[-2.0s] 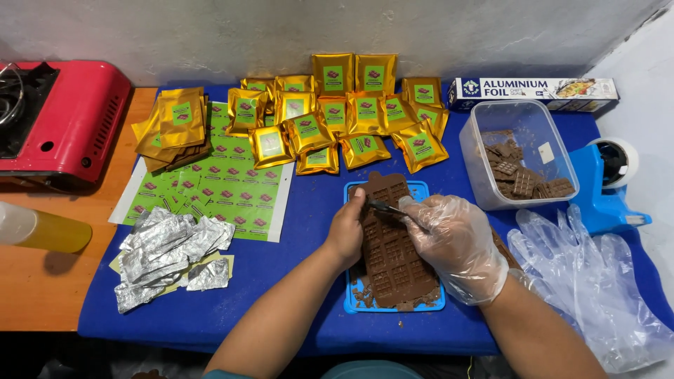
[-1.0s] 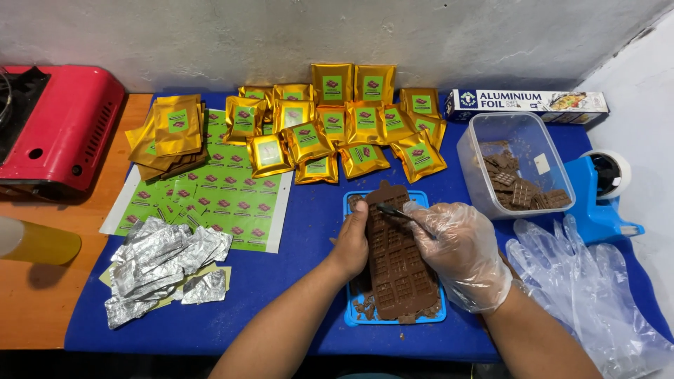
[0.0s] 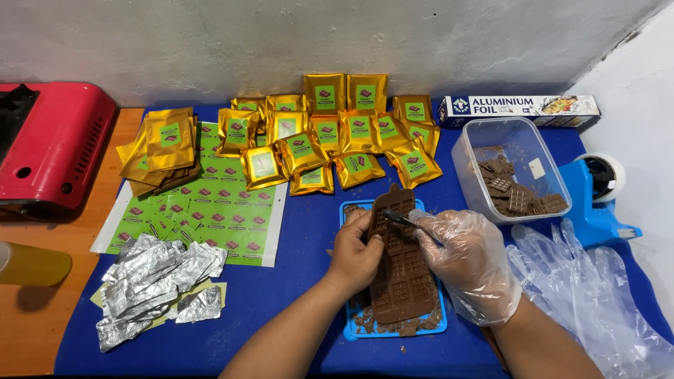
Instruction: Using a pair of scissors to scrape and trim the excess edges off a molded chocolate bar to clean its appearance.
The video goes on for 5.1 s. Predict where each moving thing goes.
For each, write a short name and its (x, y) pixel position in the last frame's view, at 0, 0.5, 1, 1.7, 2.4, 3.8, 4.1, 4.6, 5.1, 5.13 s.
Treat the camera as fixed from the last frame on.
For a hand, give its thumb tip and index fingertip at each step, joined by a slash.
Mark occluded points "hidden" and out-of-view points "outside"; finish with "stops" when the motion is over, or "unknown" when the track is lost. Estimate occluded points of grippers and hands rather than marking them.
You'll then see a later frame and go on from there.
brown silicone chocolate mold: (400, 257) (398, 253) (396, 254) (400, 258) (389, 245) (387, 229) stops
small black scraping tool: (411, 224) (423, 220) (414, 229) (421, 222) (427, 219) (432, 221) (420, 227) stops
left hand: (376, 238)/(392, 220) (370, 225)/(386, 208) (366, 225)/(382, 210) (371, 226)/(389, 213) (365, 223)/(375, 201) (377, 242)/(388, 222) (380, 245)/(391, 225) (380, 236)/(391, 210) stops
right hand: (416, 227)/(416, 224) (427, 226)/(425, 222) (417, 232)/(414, 229) (421, 225)/(423, 220) (421, 225)/(427, 221) (428, 223)/(426, 218) (417, 218)/(432, 215) (422, 225)/(425, 225) (419, 232)/(415, 229) (417, 232)/(412, 228)

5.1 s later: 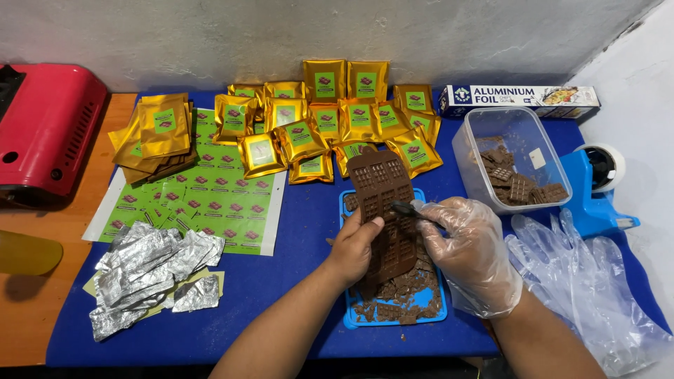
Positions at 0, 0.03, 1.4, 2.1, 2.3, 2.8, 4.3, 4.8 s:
brown silicone chocolate mold: (388, 217) (388, 217) (390, 219) (390, 220) (385, 217) (376, 215) (373, 209) (371, 210)
small black scraping tool: (420, 217) (420, 217) (405, 225) (404, 225) (426, 215) (415, 217) (400, 225) (400, 224)
left hand: (380, 226)/(391, 200) (380, 226)/(392, 201) (381, 230)/(396, 209) (381, 230)/(396, 205) (374, 224)/(387, 202) (350, 204)/(368, 193) (355, 206)/(360, 186) (351, 206)/(360, 186)
right hand: (421, 220)/(416, 217) (419, 220)/(414, 215) (410, 226)/(406, 225) (410, 225)/(405, 225) (423, 219)/(419, 213) (414, 218)/(409, 212) (412, 216)/(411, 218) (420, 222)/(413, 220)

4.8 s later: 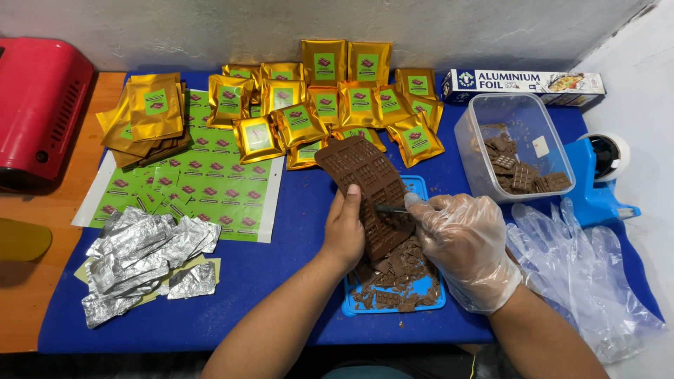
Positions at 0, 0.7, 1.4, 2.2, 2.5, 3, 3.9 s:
small black scraping tool: (404, 212) (404, 214) (410, 214) (411, 212) (394, 219) (395, 220) (396, 224)
right hand: (425, 210)/(417, 208) (417, 208)/(408, 212) (413, 209)/(409, 215) (415, 206)/(420, 212) (413, 208)/(406, 215) (408, 203)/(418, 223) (404, 213)/(409, 230)

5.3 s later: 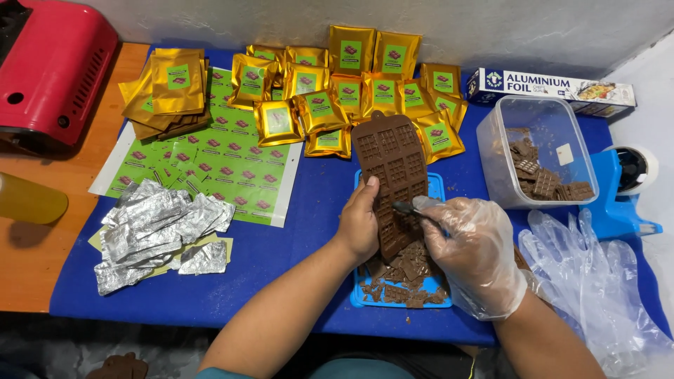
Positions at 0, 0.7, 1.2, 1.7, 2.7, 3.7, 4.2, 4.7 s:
small black scraping tool: (420, 215) (411, 221) (413, 219) (418, 218) (409, 226) (415, 215) (409, 221) (406, 223)
left hand: (375, 189)/(384, 166) (383, 189)/(383, 161) (378, 187)/(385, 158) (374, 183)/(382, 157) (363, 175)/(375, 163) (357, 168)/(395, 165) (360, 169)/(394, 165) (364, 171)/(398, 171)
right hand: (423, 214)/(419, 213) (421, 218)/(416, 222) (418, 219)/(415, 221) (415, 224)/(417, 214) (410, 228)/(404, 221) (412, 222)/(413, 212) (405, 224)/(405, 216) (405, 226)/(402, 219)

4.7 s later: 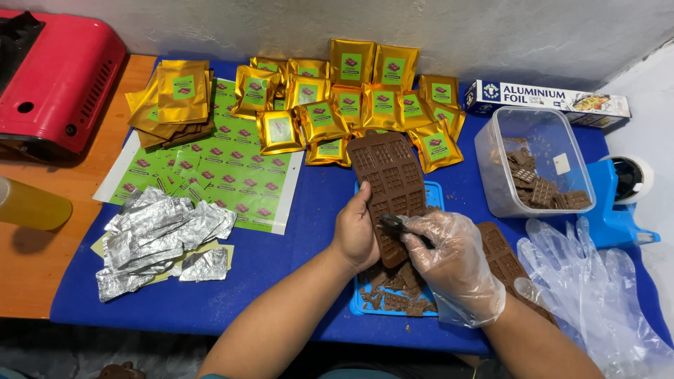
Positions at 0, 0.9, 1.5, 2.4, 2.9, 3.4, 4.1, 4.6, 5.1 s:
brown silicone chocolate mold: (392, 196) (398, 205) (401, 202) (402, 204) (403, 204) (402, 203) (403, 205) (398, 198) (394, 194)
small black scraping tool: (406, 231) (433, 210) (429, 208) (420, 216) (416, 216) (424, 214) (433, 216) stops
left hand: (364, 180)/(398, 180) (369, 178)/(410, 182) (387, 197)/(392, 175) (387, 198)/(394, 186) (382, 199)/(399, 190) (383, 191)/(409, 190) (376, 188)/(408, 185) (370, 179)/(407, 179) (374, 190)/(384, 169)
right hand: (405, 234)/(402, 227) (430, 216)/(435, 210) (431, 213)/(422, 201) (415, 213)/(418, 209) (417, 216)/(413, 214) (425, 212)/(421, 212) (431, 212)/(430, 212) (435, 212)/(433, 213) (431, 207)/(443, 209)

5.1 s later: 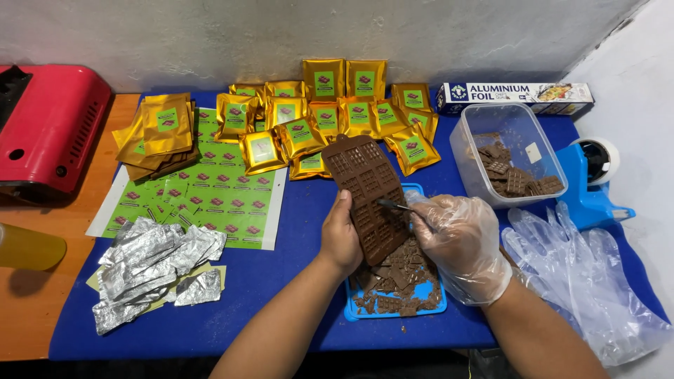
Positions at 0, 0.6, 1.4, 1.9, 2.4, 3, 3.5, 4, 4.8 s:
small black scraping tool: (408, 210) (404, 216) (399, 218) (398, 221) (396, 222) (391, 220) (398, 217) stops
left hand: (351, 196)/(360, 176) (350, 198)/(349, 176) (352, 188)/(348, 174) (352, 186)/(349, 174) (355, 189)/(354, 179) (368, 192)/(364, 178) (359, 190)/(364, 177) (351, 200)/(354, 177) (348, 200)/(353, 173)
right hand: (403, 206)/(415, 207) (403, 214)/(406, 221) (396, 212)/(401, 221) (389, 215)/(398, 224) (396, 214)/(398, 220) (384, 202)/(405, 210) (397, 214)/(398, 218) (406, 209)/(409, 217) (406, 213)/(410, 223)

